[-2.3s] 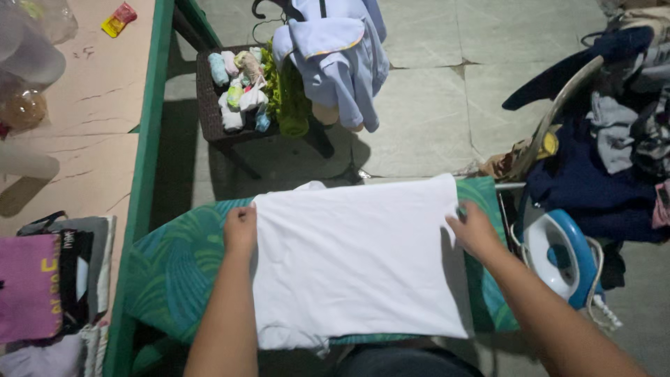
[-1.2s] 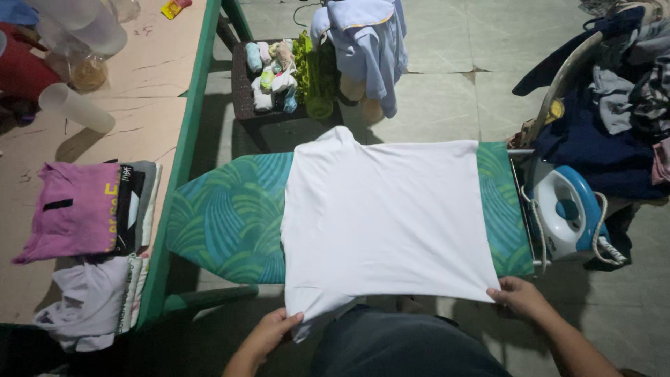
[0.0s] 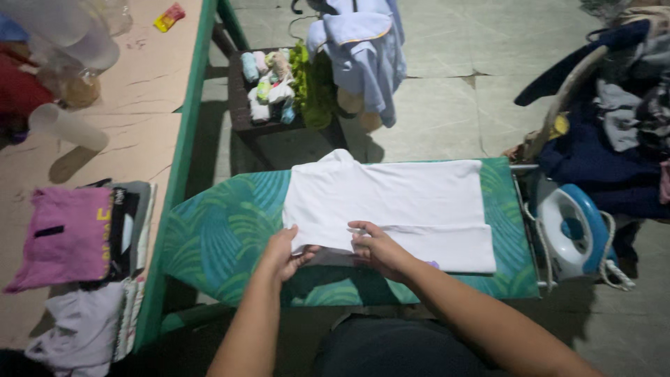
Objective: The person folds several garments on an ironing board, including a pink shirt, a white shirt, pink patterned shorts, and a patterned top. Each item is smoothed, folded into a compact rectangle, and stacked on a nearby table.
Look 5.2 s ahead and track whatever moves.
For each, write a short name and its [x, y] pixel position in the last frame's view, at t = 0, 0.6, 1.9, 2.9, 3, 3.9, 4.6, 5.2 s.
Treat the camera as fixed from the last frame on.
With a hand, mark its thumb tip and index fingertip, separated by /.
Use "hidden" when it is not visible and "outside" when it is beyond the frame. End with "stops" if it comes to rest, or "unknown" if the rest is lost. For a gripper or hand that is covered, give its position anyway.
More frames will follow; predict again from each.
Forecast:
white T-shirt with cartoon print: [387, 215] [389, 209] [370, 222] [369, 219] [369, 220] [374, 221] [383, 237] [381, 240]
left hand: [295, 225]/[306, 229] [294, 249]/[283, 252] [273, 176]/[267, 177] [299, 134]/[301, 139] [304, 135]/[304, 144] [293, 147]/[297, 134] [288, 245]/[298, 240] [302, 215]/[299, 202]
right hand: [356, 240]/[350, 232] [452, 255]/[455, 244] [443, 217]/[446, 205] [380, 200]/[380, 182] [382, 201]/[381, 183] [464, 173]/[460, 165] [484, 236]/[479, 225] [469, 238]/[471, 232]

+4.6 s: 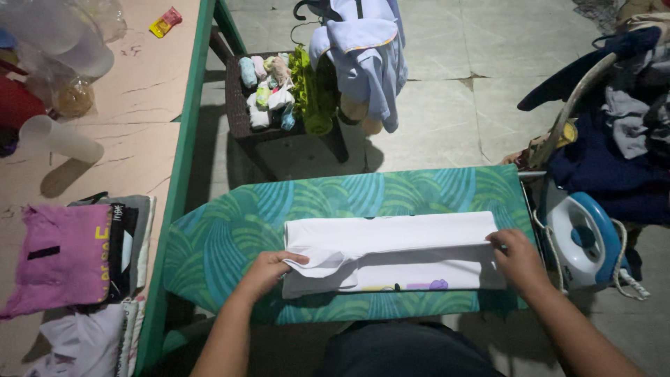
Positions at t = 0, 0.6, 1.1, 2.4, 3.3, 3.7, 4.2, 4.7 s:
white T-shirt with cartoon print: [392, 252] [389, 255] [395, 256] [360, 257] [354, 257] [356, 256] [352, 257] [332, 257]
left hand: [296, 265]/[306, 260] [309, 232]/[305, 218] [308, 241]/[302, 224] [368, 262]/[361, 242] [360, 265]/[354, 244] [355, 265]/[361, 249] [365, 255]/[368, 254] [303, 254]/[305, 243]
right hand: [496, 252]/[490, 241] [479, 254]/[481, 247] [480, 255]/[496, 240] [416, 259]/[426, 237] [420, 294]/[409, 264] [413, 259]/[430, 236] [383, 249]/[387, 230] [350, 253]/[363, 231]

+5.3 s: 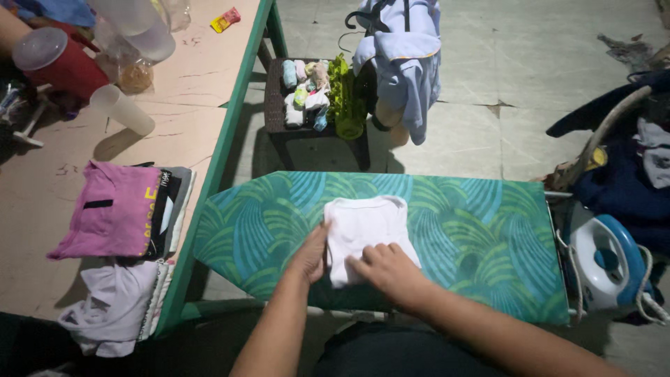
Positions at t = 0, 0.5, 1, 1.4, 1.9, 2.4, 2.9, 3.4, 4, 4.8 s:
white T-shirt with cartoon print: [368, 237] [372, 258] [322, 271] [127, 297] [102, 287] [74, 290] hidden hidden hidden hidden
left hand: [328, 222]/[345, 219] [350, 268]/[344, 270] [306, 283]/[295, 271] [133, 320]/[111, 308] [110, 311]/[81, 317] [140, 260]/[100, 255] [391, 220]/[389, 182] [573, 240]/[593, 211] [605, 243]/[617, 216] [597, 176]/[596, 157]
right hand: [373, 279]/[352, 260] [406, 274]/[409, 268] [357, 271]/[352, 262] [282, 274]/[283, 279] [259, 284]/[267, 286] [291, 268]/[294, 264] [448, 220]/[448, 209] outside outside outside

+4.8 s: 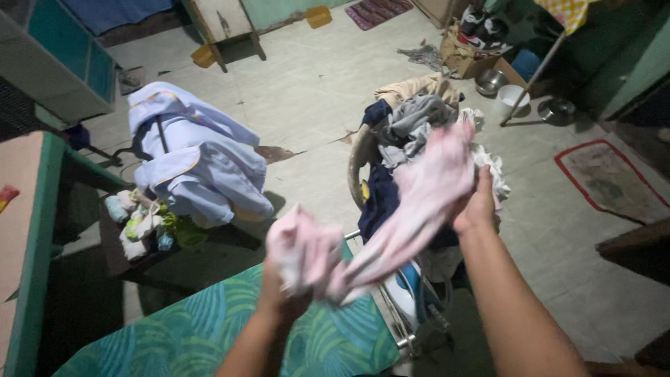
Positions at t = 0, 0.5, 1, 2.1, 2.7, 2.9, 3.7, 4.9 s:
pink patterned pants: [403, 225] [219, 308] outside outside outside outside outside outside
left hand: [306, 249]/[304, 229] [243, 311]/[245, 292] outside/[83, 362] outside outside outside outside outside
right hand: [487, 170]/[459, 163] [278, 254]/[273, 243] outside/[156, 368] outside outside outside outside outside

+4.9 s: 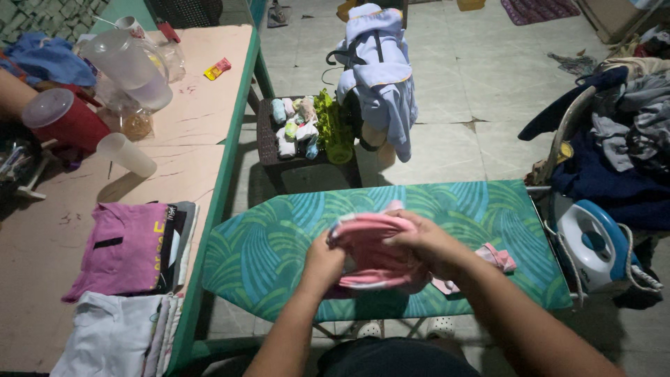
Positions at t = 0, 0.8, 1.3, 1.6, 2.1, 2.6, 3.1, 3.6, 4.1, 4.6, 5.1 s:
pink patterned pants: [375, 254] [369, 255] [360, 256] [382, 253] [367, 235] [382, 215] [406, 240] [363, 207] [420, 213] [438, 208] [413, 218]
left hand: [343, 243]/[349, 231] [354, 236]/[369, 230] [350, 234]/[368, 231] [398, 270]/[393, 267] [334, 202]/[336, 207] [361, 255]/[365, 267] [345, 246]/[348, 248] [278, 190]/[286, 179] [390, 173]/[389, 160] [413, 226]/[416, 197] [430, 256]/[399, 216]
right hand: [387, 238]/[380, 222] [394, 250]/[387, 217] [399, 220]/[398, 214] [369, 252]/[363, 250] [391, 218]/[382, 229] [476, 183]/[485, 151] [428, 242]/[427, 227] [380, 184]/[368, 182] [467, 191]/[474, 177] [417, 205]/[406, 200] [396, 212]/[386, 207]

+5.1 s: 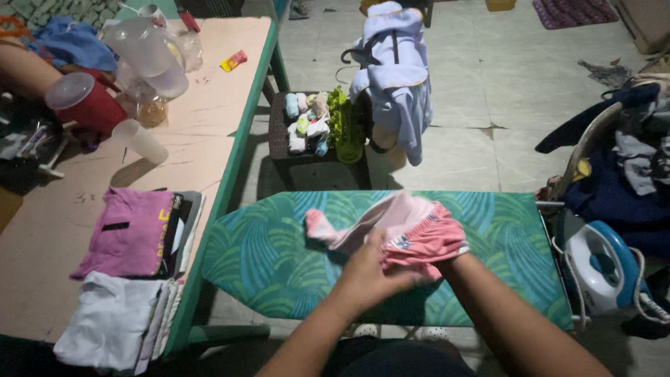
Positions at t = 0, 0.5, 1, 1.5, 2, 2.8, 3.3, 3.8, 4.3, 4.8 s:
pink patterned pants: [408, 232] [404, 245] [405, 249] [408, 254] [372, 233] [351, 201] [375, 139] [402, 74] [451, 109] [464, 115]
left hand: [418, 275]/[392, 231] [396, 285]/[392, 253] [398, 286]/[408, 266] [411, 305]/[427, 286] [298, 198]/[312, 192] [347, 163]/[382, 160] [330, 100]/[322, 99] [356, 15]/[357, 23] [381, 49]/[383, 45] [396, 60]/[394, 49]
right hand: [393, 223]/[384, 216] [379, 242]/[371, 235] [372, 238]/[368, 231] [370, 244]/[365, 238] [411, 221]/[405, 217] [368, 198]/[378, 155] [482, 67]/[470, 64] [509, 15]/outside [525, 49]/[525, 44] [573, 53]/[568, 53]

